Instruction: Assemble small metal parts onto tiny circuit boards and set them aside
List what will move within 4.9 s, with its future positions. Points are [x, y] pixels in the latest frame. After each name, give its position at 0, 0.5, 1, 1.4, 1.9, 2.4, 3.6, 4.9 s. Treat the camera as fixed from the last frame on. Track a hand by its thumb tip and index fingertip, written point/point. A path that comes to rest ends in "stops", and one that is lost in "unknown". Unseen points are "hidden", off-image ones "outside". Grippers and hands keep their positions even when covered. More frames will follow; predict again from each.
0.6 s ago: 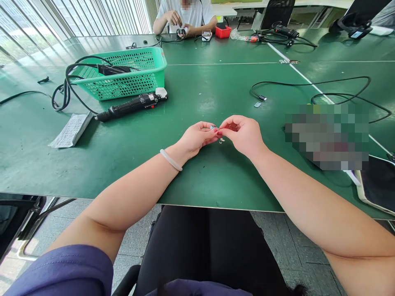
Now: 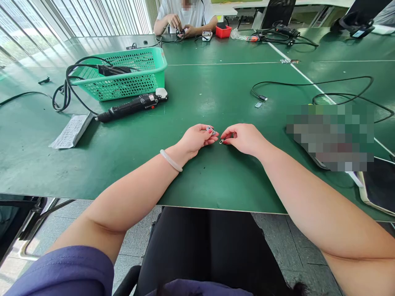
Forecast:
small metal connector piece: [222, 142] [221, 139] [220, 142] [221, 140] [219, 136] [220, 137] [220, 133] [218, 136]
left hand: [211, 131]/[213, 129] [211, 130]/[212, 129] [212, 130]/[213, 130] [212, 130]/[214, 130] [215, 132]/[217, 132] [219, 134]/[222, 136] [215, 132]/[218, 132] [217, 134]/[219, 132]
right hand: [224, 141]/[222, 141] [226, 135]/[221, 140] [225, 140]/[223, 142] [226, 135]/[224, 140] [224, 134]/[223, 138] [223, 128]/[218, 134] [228, 128]/[220, 133] [219, 130]/[216, 133]

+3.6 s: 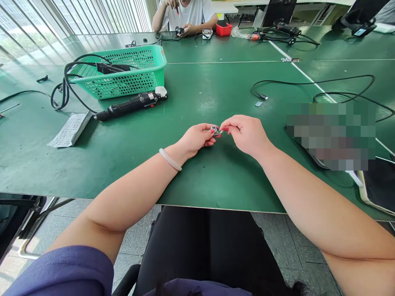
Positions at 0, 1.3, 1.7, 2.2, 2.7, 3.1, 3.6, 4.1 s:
right hand: [228, 127]/[219, 132] [219, 129]/[216, 132] [222, 127]/[218, 133] [222, 127]/[218, 133] [222, 127]/[219, 132] [222, 127]/[218, 133] [217, 132]/[218, 131] [219, 131]/[216, 132]

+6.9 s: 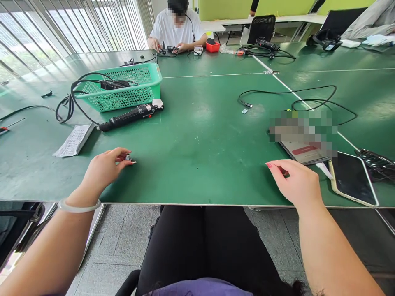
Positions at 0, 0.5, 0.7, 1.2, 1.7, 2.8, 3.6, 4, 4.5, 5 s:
tiny blue circuit board: [128, 158] [128, 158] [128, 158] [128, 158] hidden [198, 137] [205, 137] stops
small metal connector piece: [134, 162] [134, 161] [134, 161] [134, 162] hidden [205, 143] [210, 140] [210, 140] [208, 143] [207, 145]
left hand: [131, 160]/[131, 156] [134, 160]/[132, 157] [132, 159]/[133, 156] [131, 147]/[131, 149] [207, 131]/[209, 132] [200, 140]/[204, 132] [211, 145]/[213, 133] stops
right hand: [272, 165]/[267, 167] [271, 165]/[267, 167] [271, 165]/[267, 167] [271, 165]/[266, 167] [271, 165]/[266, 167] [212, 145]/[208, 144] [204, 131]/[209, 136] [205, 129]/[210, 135] [209, 137]/[212, 134] [210, 135]/[211, 134]

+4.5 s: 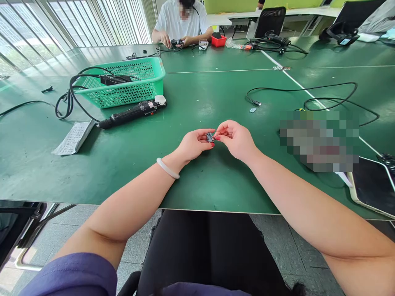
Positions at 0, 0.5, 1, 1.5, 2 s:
right hand: [215, 137]/[218, 134] [216, 135]/[218, 134] [216, 135]/[211, 130] [215, 134]/[213, 135] [217, 136]/[218, 140]

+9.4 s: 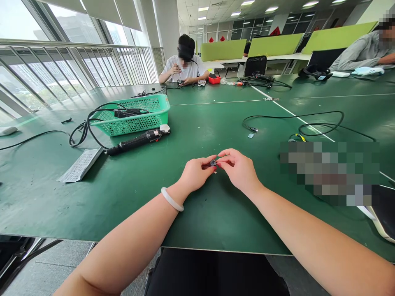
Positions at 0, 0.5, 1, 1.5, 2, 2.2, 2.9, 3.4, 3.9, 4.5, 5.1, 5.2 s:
left hand: [216, 168]/[217, 157] [216, 170]/[219, 159] [209, 166]/[210, 155] [211, 169]/[212, 159] [214, 169]/[215, 162] [214, 171]/[215, 163] [214, 169]/[213, 161] stops
right hand: [219, 162]/[218, 159] [219, 163]/[217, 158] [217, 165]/[209, 167] [218, 166]/[216, 169] [219, 160]/[218, 166] [219, 160]/[217, 166] [222, 159]/[216, 164] [218, 163]/[210, 162] [219, 161]/[210, 148] [221, 159]/[210, 144] [219, 162]/[207, 147] [218, 161]/[208, 150]

